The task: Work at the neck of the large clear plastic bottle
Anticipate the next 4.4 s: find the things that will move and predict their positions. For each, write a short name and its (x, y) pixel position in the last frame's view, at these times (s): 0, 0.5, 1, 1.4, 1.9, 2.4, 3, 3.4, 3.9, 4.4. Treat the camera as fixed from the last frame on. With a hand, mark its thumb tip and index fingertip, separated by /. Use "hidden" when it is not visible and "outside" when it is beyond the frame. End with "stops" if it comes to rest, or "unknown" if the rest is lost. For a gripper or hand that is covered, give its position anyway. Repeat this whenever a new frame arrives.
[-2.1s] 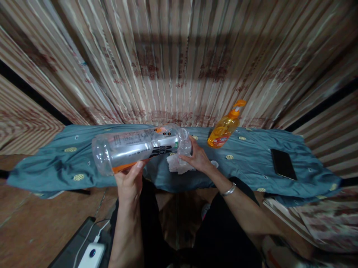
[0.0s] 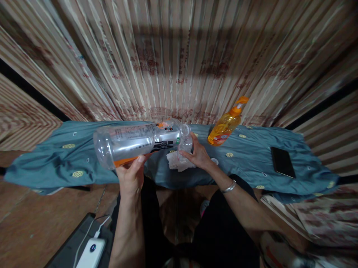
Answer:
left hand: (147, 154)/(129, 135) (148, 157)/(129, 139) (148, 158)/(132, 141) (148, 159)/(131, 142) (149, 159)/(133, 142) (149, 158)/(125, 137) (150, 156)/(128, 137) (150, 156)/(127, 137) (150, 156)/(128, 137) (150, 156)/(130, 138)

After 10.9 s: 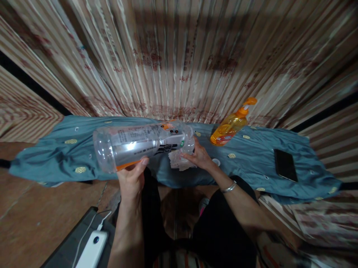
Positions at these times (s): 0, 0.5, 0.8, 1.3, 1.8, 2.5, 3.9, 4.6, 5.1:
left hand: (150, 156)/(131, 137) (151, 156)/(134, 138) (151, 155)/(132, 137) (150, 156)/(134, 138) (152, 157)/(136, 139) (152, 158)/(137, 141) (155, 156)/(135, 135) (154, 157)/(137, 137) (156, 159)/(142, 145)

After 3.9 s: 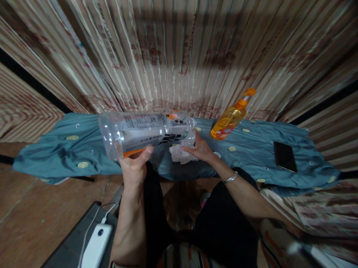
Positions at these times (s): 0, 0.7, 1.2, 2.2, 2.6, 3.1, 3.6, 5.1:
left hand: (157, 144)/(136, 126) (156, 145)/(138, 127) (158, 147)/(143, 136) (158, 150)/(144, 137) (154, 152)/(144, 139) (155, 150)/(144, 138) (155, 147)/(146, 139) (157, 147)/(136, 127)

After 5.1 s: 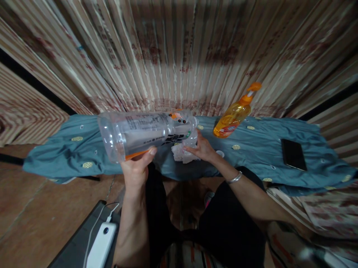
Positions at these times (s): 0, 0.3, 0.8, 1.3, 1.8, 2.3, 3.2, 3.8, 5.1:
large clear plastic bottle with silver and orange label: (147, 132) (145, 132) (145, 130) (143, 130) (143, 127) (144, 126) (145, 133) (143, 134) (143, 129)
left hand: (157, 147)/(136, 127) (156, 145)/(136, 127) (155, 144)/(137, 128) (153, 143)/(135, 125) (152, 142)/(137, 126) (152, 140)/(137, 123) (152, 146)/(142, 135) (151, 147)/(137, 133) (150, 143)/(138, 128)

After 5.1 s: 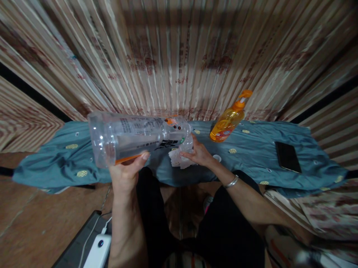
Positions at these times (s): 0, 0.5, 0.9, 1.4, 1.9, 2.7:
large clear plastic bottle with silver and orange label: (139, 137) (140, 135) (140, 135) (141, 135) (142, 135) (137, 144)
left hand: (146, 151)/(134, 136) (147, 151)/(140, 143) (147, 151)/(139, 142) (149, 150)/(139, 141) (153, 150)/(139, 136) (146, 157)/(134, 142)

